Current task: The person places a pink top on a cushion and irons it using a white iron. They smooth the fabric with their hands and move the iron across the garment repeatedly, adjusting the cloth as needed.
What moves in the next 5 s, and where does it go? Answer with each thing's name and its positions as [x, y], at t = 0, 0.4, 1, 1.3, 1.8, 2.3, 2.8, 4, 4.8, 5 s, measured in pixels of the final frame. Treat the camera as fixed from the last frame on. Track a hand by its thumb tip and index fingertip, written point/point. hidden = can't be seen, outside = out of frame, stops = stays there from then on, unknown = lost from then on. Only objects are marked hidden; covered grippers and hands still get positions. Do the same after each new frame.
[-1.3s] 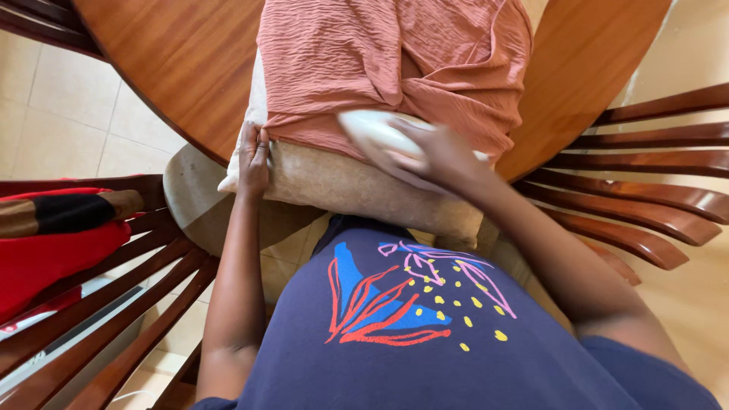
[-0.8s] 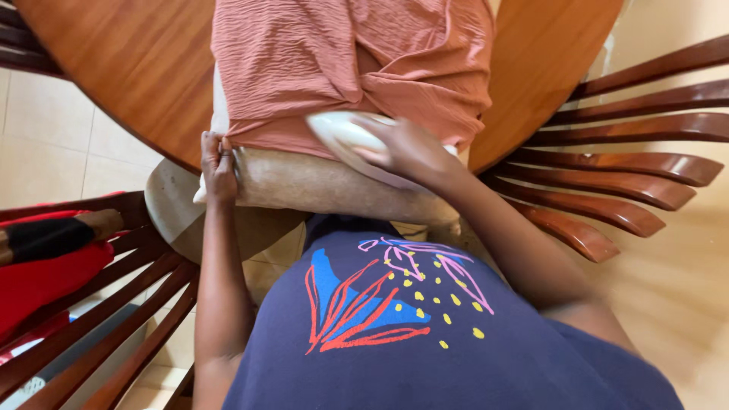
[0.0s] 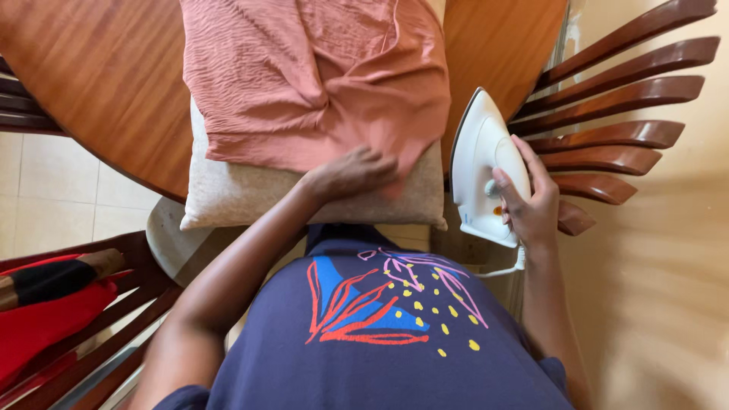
pink top: [317, 74] [322, 110] [277, 110] [289, 121] [298, 117] [297, 119] [287, 116] [295, 121] [293, 119] [285, 116]
white iron: [487, 171] [474, 156] [356, 114] [332, 120] [347, 107] [350, 148] [339, 144] [359, 95] [356, 135] [353, 91]
left hand: [370, 189]/[390, 176] [301, 197]/[294, 189] [177, 161]/[170, 167] [300, 64]/[296, 41] [363, 38]/[337, 42] [323, 18]/[303, 24] [303, 11]/[296, 10] [316, 18]/[306, 17] [318, 14]/[310, 14] [313, 10]/[306, 11]
right hand: [492, 173]/[508, 142] [479, 155]/[488, 132] [439, 113]/[444, 93] [434, 124]/[440, 105] [404, 126]/[409, 102] [398, 183]/[397, 150] [389, 189]/[375, 155] [412, 127]/[414, 101] [370, 165]/[377, 145] [347, 105]/[349, 81]

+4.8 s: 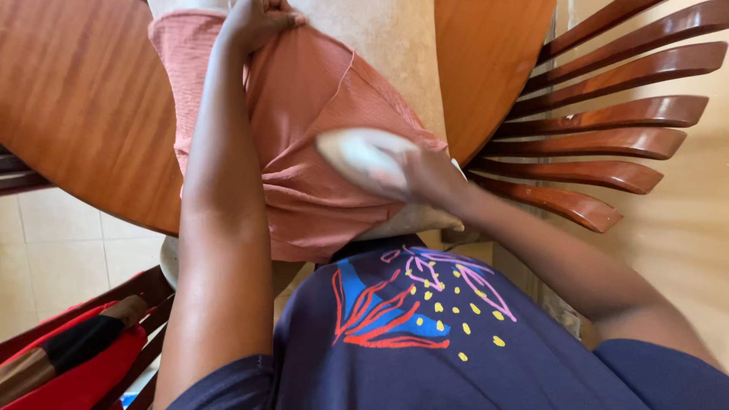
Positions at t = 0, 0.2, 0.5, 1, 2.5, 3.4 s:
pink top: [290, 131] [282, 129] [283, 126] [287, 134] [221, 202] [283, 168]
white iron: [378, 163] [370, 118] [380, 193] [586, 141] [457, 212] hidden
left hand: [301, 17]/[293, 18] [295, 14]/[287, 16] [298, 19]/[284, 18] [401, 165]/[394, 133] [240, 355]/[249, 331] [69, 90]/[82, 92]
right hand: [380, 171]/[383, 149] [350, 115]/[347, 88] [363, 207]/[366, 184] [499, 121]/[513, 115] [237, 56]/[239, 49] outside

